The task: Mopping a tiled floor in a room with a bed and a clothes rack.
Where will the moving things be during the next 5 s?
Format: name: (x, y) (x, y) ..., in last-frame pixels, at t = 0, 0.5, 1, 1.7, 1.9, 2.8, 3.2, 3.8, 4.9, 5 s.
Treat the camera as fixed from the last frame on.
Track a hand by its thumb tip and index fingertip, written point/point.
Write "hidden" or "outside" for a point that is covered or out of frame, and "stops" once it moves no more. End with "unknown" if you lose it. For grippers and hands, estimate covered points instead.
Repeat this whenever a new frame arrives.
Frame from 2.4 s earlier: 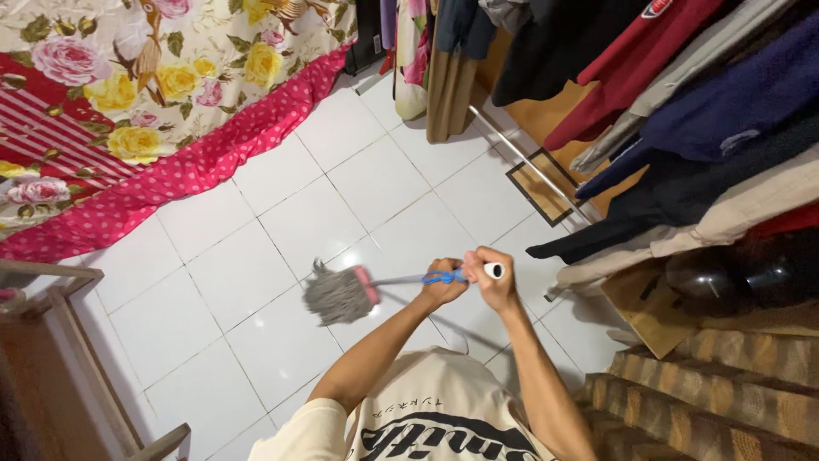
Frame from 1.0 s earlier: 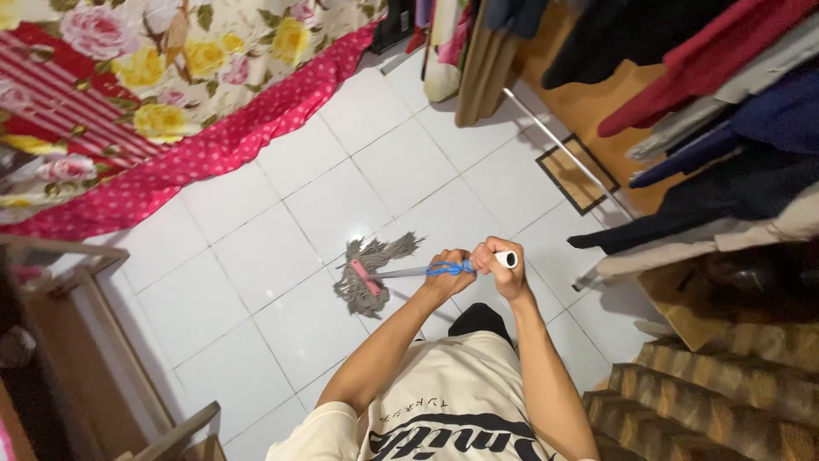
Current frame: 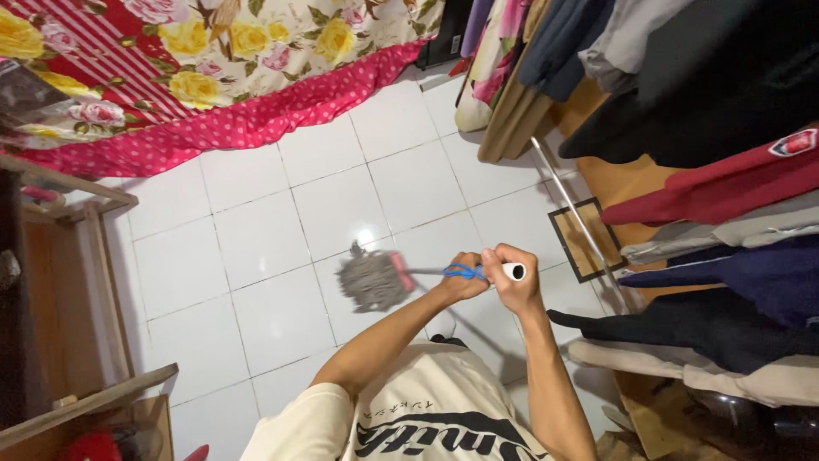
string mop with gray head and long handle: (427, 271) (510, 255) (428, 265) (332, 275) (382, 266) (446, 239) (361, 238) (306, 248) (491, 179) (486, 184)
left hand: (491, 273)/(486, 274) (549, 273)/(546, 271) (490, 276)/(490, 274) (399, 272)/(397, 266) (450, 267)/(450, 264) (506, 260)/(504, 257) (430, 246)/(430, 245) (370, 257)/(370, 258) (520, 207)/(526, 205) (522, 213)/(520, 214)
right hand: (486, 252)/(491, 274) (532, 247)/(536, 256) (492, 262)/(496, 278) (400, 253)/(406, 270) (449, 244)/(451, 262) (494, 240)/(494, 250) (428, 228)/(435, 245) (371, 230)/(377, 247) (491, 170)/(504, 181) (500, 166)/(509, 179)

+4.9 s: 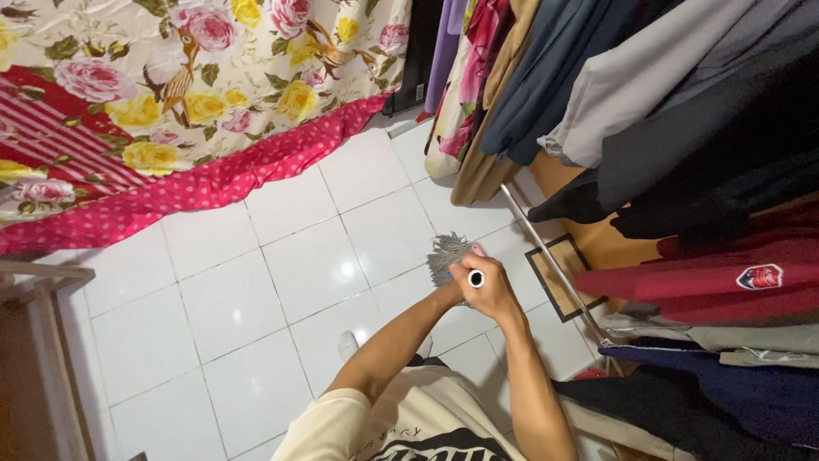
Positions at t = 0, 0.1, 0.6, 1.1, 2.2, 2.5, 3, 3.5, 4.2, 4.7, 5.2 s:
string mop with gray head and long handle: (459, 260) (456, 265) (384, 272) (300, 282) (395, 256) (377, 260) (297, 283) (314, 277) (384, 246) (309, 264) (234, 267)
left hand: (495, 279)/(500, 276) (498, 284)/(496, 284) (450, 277)/(449, 274) (369, 275)/(371, 274) (449, 264)/(449, 263) (441, 266)/(441, 259) (369, 276)/(370, 270) (387, 272)/(388, 266) (441, 253)/(441, 251) (380, 269)/(385, 267) (307, 266)/(310, 265)
right hand: (454, 265)/(469, 275) (462, 263)/(473, 274) (436, 263)/(444, 277) (362, 250)/(373, 267) (397, 244)/(405, 258) (415, 245)/(423, 261) (366, 250)/(375, 268) (386, 241)/(394, 262) (397, 234)/(407, 249) (363, 246)/(374, 264) (302, 242)/(309, 259)

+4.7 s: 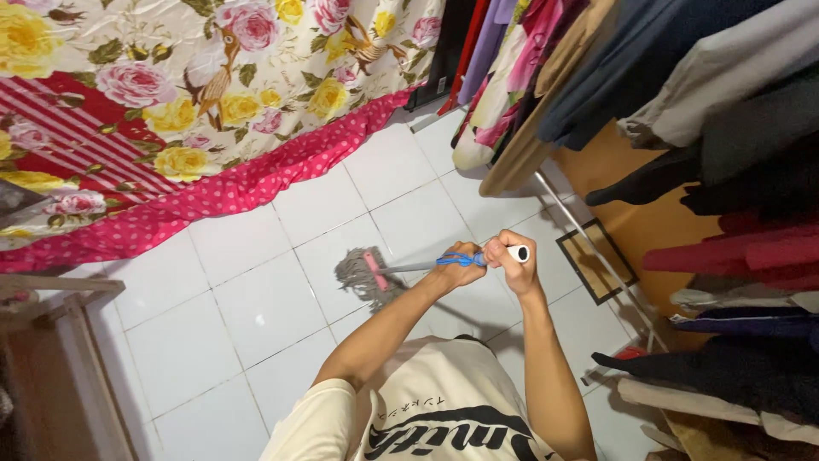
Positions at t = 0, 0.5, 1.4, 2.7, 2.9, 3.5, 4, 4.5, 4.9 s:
string mop with gray head and long handle: (416, 266) (330, 278) (452, 203) (367, 211) (343, 221) (443, 176) (471, 179) (368, 217) (352, 224)
left hand: (481, 264)/(480, 262) (395, 269)/(395, 268) (503, 203)/(499, 200) (429, 210)/(424, 207) (406, 216)/(401, 217) (498, 179)/(494, 179) (521, 193)/(519, 194) (433, 215)/(429, 213) (415, 215)/(412, 217)
right hand: (491, 241)/(501, 259) (405, 245)/(414, 261) (496, 163)/(508, 182) (433, 176)/(436, 190) (407, 191)/(414, 203) (487, 145)/(499, 163) (515, 159)/(519, 172) (438, 189)/(441, 202) (419, 190)/(419, 201)

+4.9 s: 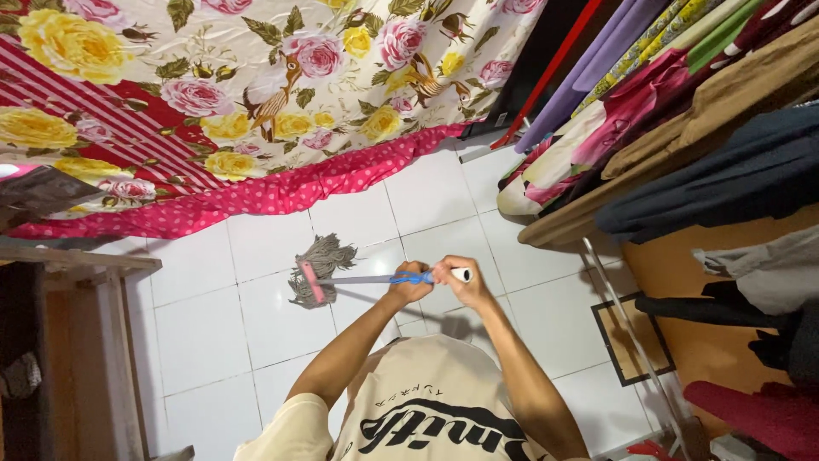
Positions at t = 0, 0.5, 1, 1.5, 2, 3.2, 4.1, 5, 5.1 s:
string mop with gray head and long handle: (366, 279) (470, 265) (466, 265) (366, 269) (319, 260) (506, 184) (346, 207) (487, 174) (491, 177)
left hand: (432, 278)/(429, 277) (518, 278)/(517, 271) (517, 280)/(513, 276) (435, 277)/(436, 274) (386, 264)/(386, 262) (551, 204)/(551, 197) (409, 212)/(407, 211) (528, 206)/(530, 195) (533, 204)/(535, 194)
right hand: (438, 267)/(437, 277) (493, 262)/(500, 279) (502, 266)/(509, 282) (440, 263)/(447, 282) (387, 248)/(392, 266) (537, 168)/(543, 179) (412, 184)/(417, 203) (499, 169)/(507, 178) (510, 175)/(516, 187)

